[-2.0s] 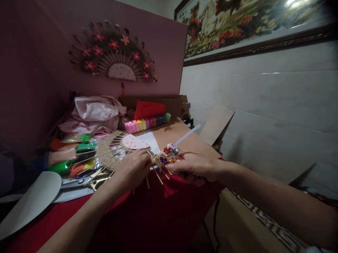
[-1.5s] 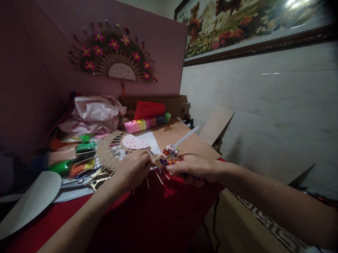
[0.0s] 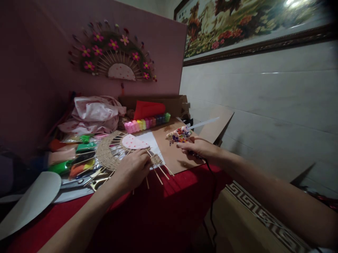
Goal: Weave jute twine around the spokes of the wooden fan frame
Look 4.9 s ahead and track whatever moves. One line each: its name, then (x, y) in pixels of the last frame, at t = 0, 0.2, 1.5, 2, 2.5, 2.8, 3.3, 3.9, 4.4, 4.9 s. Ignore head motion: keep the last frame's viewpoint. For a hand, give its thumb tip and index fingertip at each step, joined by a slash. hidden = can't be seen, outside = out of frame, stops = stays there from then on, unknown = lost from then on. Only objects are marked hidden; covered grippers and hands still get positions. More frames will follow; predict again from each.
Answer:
floral patterned hot glue gun: (181, 136) (184, 139) (189, 144) stops
left hand: (148, 162)/(148, 166) (148, 162)/(149, 166) (151, 164)/(152, 167) (151, 167)/(151, 171) (150, 167)/(156, 167) (146, 167)/(158, 167) (142, 156)/(144, 156) (138, 152)/(138, 155) (129, 151)/(130, 165) (139, 163)/(142, 163)
right hand: (179, 144)/(180, 149) (182, 146)/(183, 146) (159, 167)/(162, 170) (157, 164)/(162, 168) (157, 164)/(161, 168) (158, 164)/(162, 169) (158, 161)/(164, 167) (158, 164)/(164, 167) (157, 158)/(162, 166) (158, 155)/(164, 164)

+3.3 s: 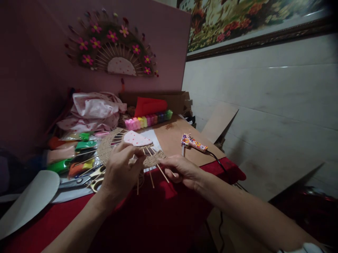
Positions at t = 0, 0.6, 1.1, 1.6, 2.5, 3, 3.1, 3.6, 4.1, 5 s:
left hand: (143, 155)/(144, 156) (138, 152)/(138, 155) (128, 151)/(129, 166) (140, 162)/(142, 163) (130, 151)/(130, 153) unknown
right hand: (159, 161)/(166, 168) (159, 164)/(165, 167) (159, 158)/(164, 166) (160, 155)/(166, 164) (161, 154)/(165, 168) (169, 143)/(172, 149) (166, 133)/(170, 139) (144, 121)/(147, 125) (146, 126)/(148, 130) (144, 131)/(141, 133)

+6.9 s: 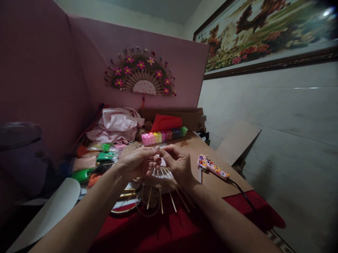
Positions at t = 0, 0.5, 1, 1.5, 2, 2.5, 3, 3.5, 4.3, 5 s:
wooden fan frame with woven jute: (156, 174) (156, 174) (156, 174) (146, 173) (147, 176) (165, 150) (175, 140) (179, 133) (177, 130) (176, 133)
left hand: (160, 149)/(162, 153) (157, 148)/(159, 152) (137, 134)/(136, 136) (125, 146)/(122, 146) (131, 140)/(130, 142) (119, 129)/(122, 130) (150, 144)/(157, 147) (149, 147)/(149, 146) (146, 152)/(151, 143) (150, 152)/(154, 148)

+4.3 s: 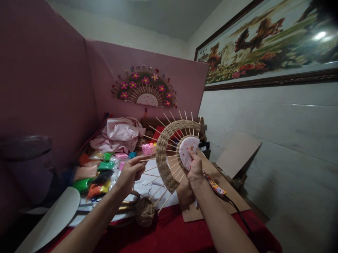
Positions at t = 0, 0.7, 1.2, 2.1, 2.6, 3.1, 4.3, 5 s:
wooden fan frame with woven jute: (175, 151) (175, 152) (175, 152) (174, 153) (178, 153) (180, 152) (182, 150) (187, 149)
left hand: (146, 165)/(151, 156) (150, 166)/(154, 161) (149, 164)/(150, 164) (154, 171)/(155, 172) (158, 170)/(160, 165) (156, 163)/(162, 166) (161, 170)/(163, 170) (157, 170)/(157, 170)
right hand: (189, 147)/(187, 146) (189, 147)/(187, 146) (189, 147)/(190, 146) (189, 149)/(189, 147) (191, 148)/(188, 146) (192, 149)/(189, 147) (196, 148)/(193, 148) (200, 147)/(199, 147)

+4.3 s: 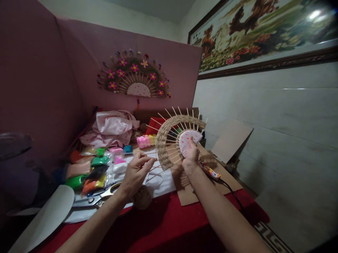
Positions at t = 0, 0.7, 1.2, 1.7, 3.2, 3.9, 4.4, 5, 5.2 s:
wooden fan frame with woven jute: (176, 139) (180, 137) (184, 137) (182, 139) (183, 137) (181, 137) (182, 137) (179, 138) (178, 139)
left hand: (155, 160)/(158, 160) (152, 161)/(151, 161) (147, 160)/(152, 156) unknown
right hand: (190, 137)/(188, 137) (194, 136)/(193, 136) (197, 136)/(196, 135) (195, 138)/(192, 136) (200, 138)/(198, 136) (189, 138)/(189, 137) (192, 139)/(190, 137) (189, 140)/(186, 138) (187, 140)/(183, 138)

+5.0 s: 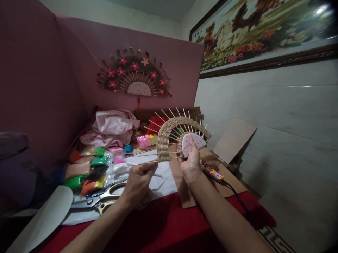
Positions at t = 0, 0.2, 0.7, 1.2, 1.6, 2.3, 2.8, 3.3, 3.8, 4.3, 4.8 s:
wooden fan frame with woven jute: (181, 138) (179, 139) (181, 139) (184, 139) (185, 139) (178, 140) (170, 138) (177, 136) (175, 135) (173, 137) (169, 138)
ball of jute twine: (144, 199) (142, 197) (144, 190) (144, 183) stops
left hand: (158, 165)/(160, 160) (156, 162)/(157, 159) (150, 160)/(145, 166) (144, 157)/(143, 160) (143, 156)/(142, 156) (151, 161)/(149, 160) (146, 156)/(144, 155) (140, 151)/(142, 151) (140, 150)/(144, 153) (144, 153)/(144, 155) (141, 153)/(140, 155)
right hand: (190, 140)/(187, 137) (188, 140)/(185, 138) (189, 142)/(186, 140) (191, 140)/(190, 140) (192, 140)/(191, 140) (184, 142)/(183, 141) (176, 144)/(175, 143) (179, 142)/(179, 143) (177, 143)/(176, 144) (177, 144)/(176, 143) (173, 144)/(173, 145)

